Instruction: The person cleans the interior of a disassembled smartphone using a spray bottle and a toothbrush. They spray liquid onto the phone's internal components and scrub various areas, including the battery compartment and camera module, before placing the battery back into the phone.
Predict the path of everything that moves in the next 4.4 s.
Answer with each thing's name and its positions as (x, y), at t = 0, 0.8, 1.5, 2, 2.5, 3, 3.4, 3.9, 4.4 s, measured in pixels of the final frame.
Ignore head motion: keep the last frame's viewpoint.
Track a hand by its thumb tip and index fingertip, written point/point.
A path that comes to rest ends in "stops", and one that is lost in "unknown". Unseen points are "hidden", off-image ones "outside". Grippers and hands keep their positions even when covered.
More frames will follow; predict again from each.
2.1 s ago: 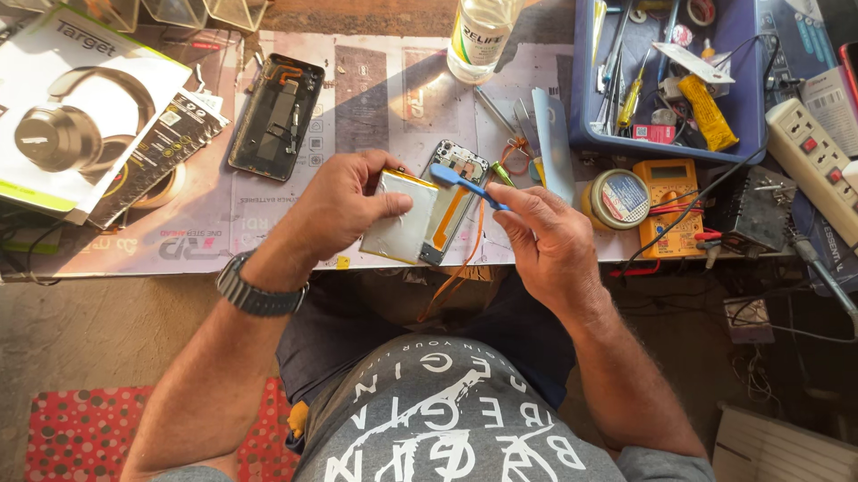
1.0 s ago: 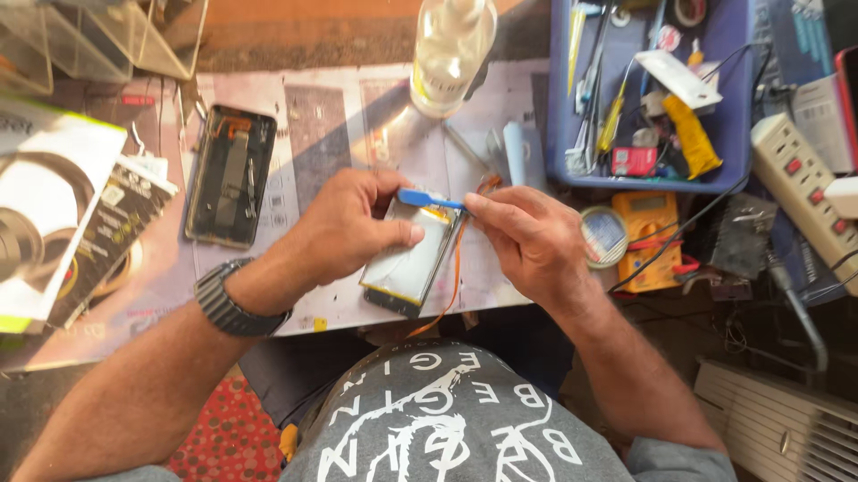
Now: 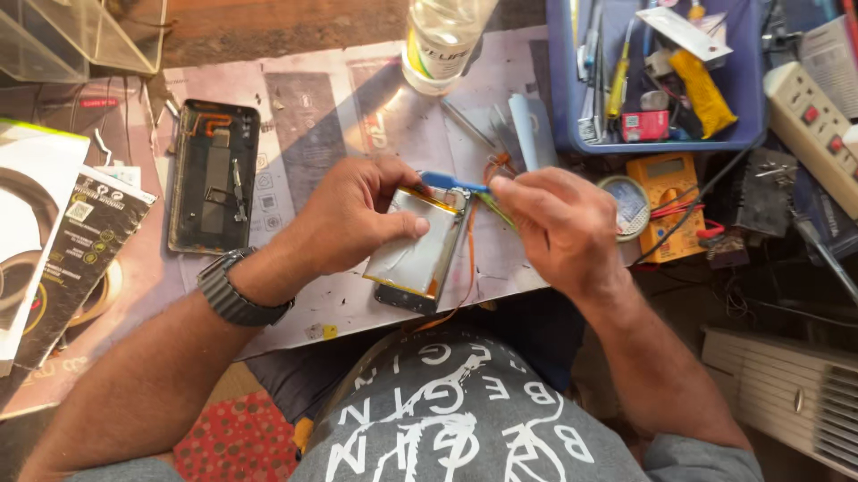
blue toothbrush: (480, 189) (455, 195) (467, 202) (472, 219) (458, 221) (454, 221) (460, 222) (453, 225) (472, 223)
silver phone battery with yellow edges: (410, 242) (413, 245) (427, 252) (420, 273) (414, 278) (414, 277) (418, 284) stops
left hand: (423, 225)/(431, 200) (425, 228)/(428, 209) (433, 220)/(437, 205) (423, 243)/(426, 225) (419, 242)/(418, 226) (421, 242)/(420, 227) (428, 250)/(429, 236) stops
right hand: (490, 200)/(483, 182) (487, 204)/(479, 188) (496, 207)/(486, 190) (485, 220)/(473, 208) (477, 219)/(467, 211) (472, 219)/(464, 211) (478, 222)/(465, 216) (479, 226)/(470, 218) (486, 227)/(477, 221)

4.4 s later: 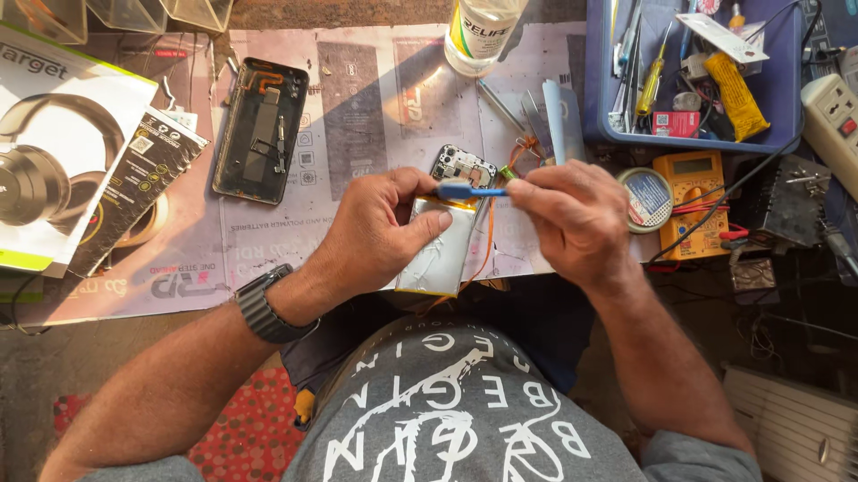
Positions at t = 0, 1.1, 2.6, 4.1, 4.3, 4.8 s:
blue toothbrush: (497, 193) (500, 193) (530, 193) (497, 196) (502, 195) (491, 199)
right hand: (510, 199)/(502, 189) (512, 201)/(503, 190) (530, 193)/(527, 183) (508, 203)/(503, 190) (508, 201)/(501, 191) (504, 202)/(494, 191)

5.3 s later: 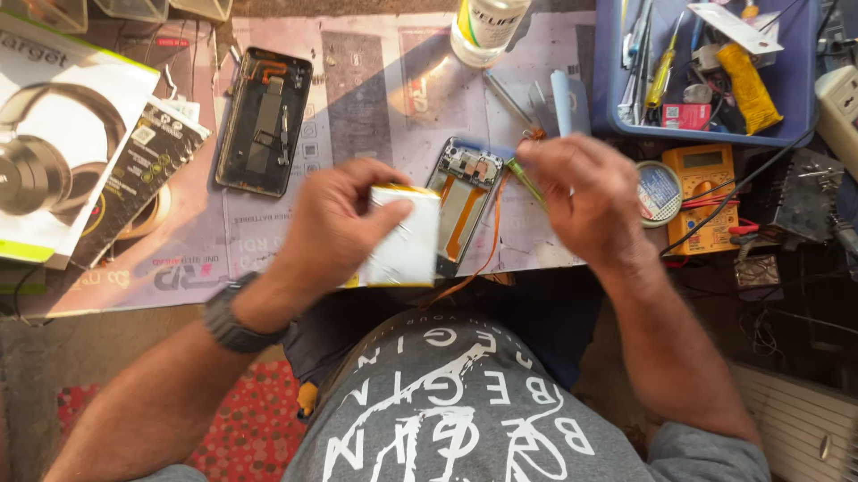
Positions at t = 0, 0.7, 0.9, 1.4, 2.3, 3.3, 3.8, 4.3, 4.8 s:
blue toothbrush: (507, 153) (413, 93) stops
silver phone battery with yellow edges: (402, 237) (388, 200) (427, 200) (577, 182) (572, 204) (529, 213) (428, 228) (417, 225) (419, 222)
opened smartphone body with exposed circuit board: (456, 205) (456, 205) (456, 205) (456, 205) (468, 188) (449, 208) (400, 186) (386, 192) (387, 191)
left hand: (408, 199)/(410, 185) (395, 175)/(379, 146) (438, 185)/(418, 149) (467, 229)/(408, 146) (463, 219)/(412, 169) (447, 197)/(440, 181) (390, 171)/(415, 150) (354, 200)/(417, 165) (360, 204)/(415, 168)
right hand: (517, 166)/(508, 147) (392, 280)/(416, 199) (426, 238)/(442, 201) (600, 197)/(589, 175) (578, 227)/(587, 186) (550, 228)/(549, 203) (451, 235)/(452, 215) (439, 232)/(438, 205) (445, 228)/(443, 201)

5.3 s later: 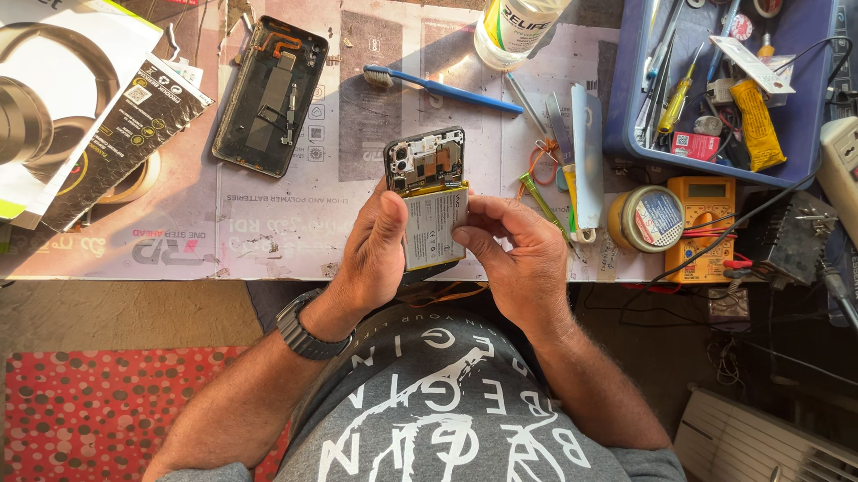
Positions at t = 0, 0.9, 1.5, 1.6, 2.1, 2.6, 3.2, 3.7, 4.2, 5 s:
silver phone battery with yellow edges: (433, 226) (460, 260) stops
opened smartphone body with exposed circuit board: (426, 194) (412, 223) (416, 226) (414, 225) (414, 231) (412, 233) (413, 235) (414, 238) (416, 239) (412, 234)
left hand: (384, 203)/(438, 172) (397, 218)/(417, 191) (429, 205)/(411, 177) (430, 203)/(411, 177) (427, 207)/(408, 183) (428, 207)/(407, 187) (431, 208)/(403, 180) (430, 208)/(403, 175) (436, 210)/(406, 175) (424, 202)/(400, 168)
right hand: (457, 238)/(464, 207) (456, 216)/(443, 189) (448, 216)/(448, 197) (447, 217)/(445, 200) (450, 212)/(443, 207) (451, 213)/(442, 207) (455, 216)/(443, 210) (448, 217)/(443, 216) (450, 216)/(443, 216) (451, 216)/(440, 206)

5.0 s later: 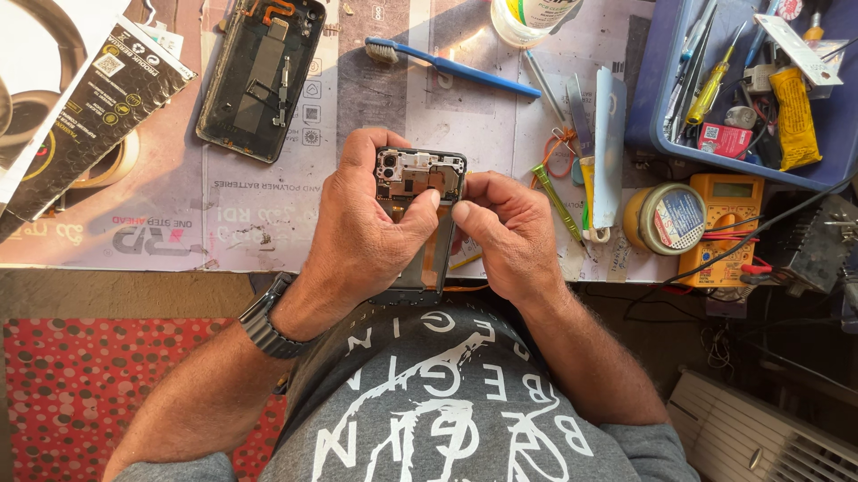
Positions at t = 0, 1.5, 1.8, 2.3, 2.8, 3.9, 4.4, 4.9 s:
opened smartphone body with exposed circuit board: (416, 225) (430, 197) (432, 199) (430, 197) (429, 195) (454, 183) stops
left hand: (431, 192)/(405, 151) (452, 174)/(421, 117) (452, 176)/(422, 115) (452, 172)/(421, 117) (451, 172)/(420, 117) (442, 162)/(450, 119) (443, 158)/(457, 117) (440, 152)/(452, 129)
right hand: (460, 207)/(448, 194) (469, 185)/(465, 184) (470, 187)/(469, 190) (470, 184)/(466, 185) (469, 184)/(465, 183) (468, 167)/(470, 133) (469, 157)/(473, 132) (464, 158)/(470, 129)

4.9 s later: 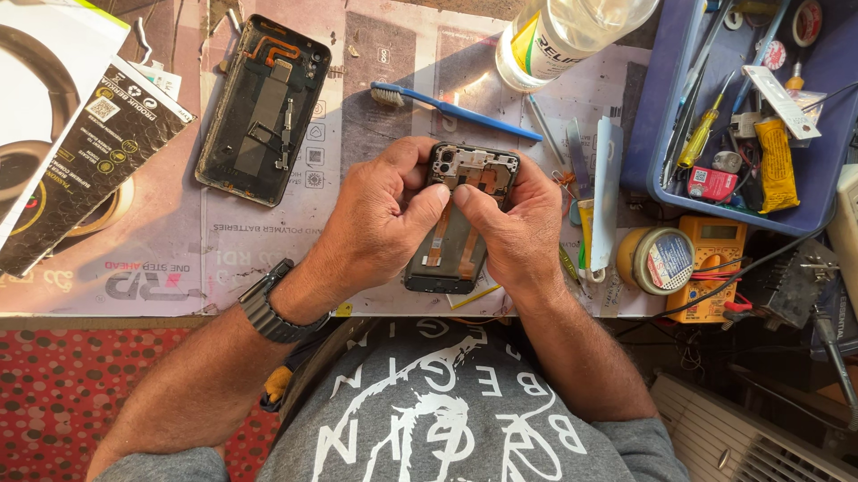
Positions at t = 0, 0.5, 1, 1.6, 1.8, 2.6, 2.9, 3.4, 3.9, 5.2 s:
silver phone battery with yellow edges: (480, 285) (480, 285) (480, 285) (480, 285) (480, 285) (480, 285) (480, 285) (480, 285) (480, 285) (458, 205)
opened smartphone body with exposed circuit board: (459, 220) (458, 223) (455, 223) (453, 225) (454, 223) (450, 213) (453, 213) (413, 153) (395, 158) (452, 176)
left hand: (440, 189)/(451, 165) (444, 195)/(446, 174) (444, 196)/(444, 176) (443, 196)/(442, 178) (439, 189)/(443, 171) (437, 178)/(433, 153) (441, 177)/(441, 148) (388, 126)/(394, 111) (377, 140)/(369, 122) (428, 152)/(449, 123)
right hand: (463, 193)/(468, 163) (460, 197)/(466, 168) (453, 197)/(462, 179) (450, 197)/(461, 177) (457, 195)/(463, 168) (485, 190)/(475, 165) (488, 188)/(477, 169) (454, 281)/(506, 224) (441, 308)/(486, 232) (475, 210)/(489, 171)

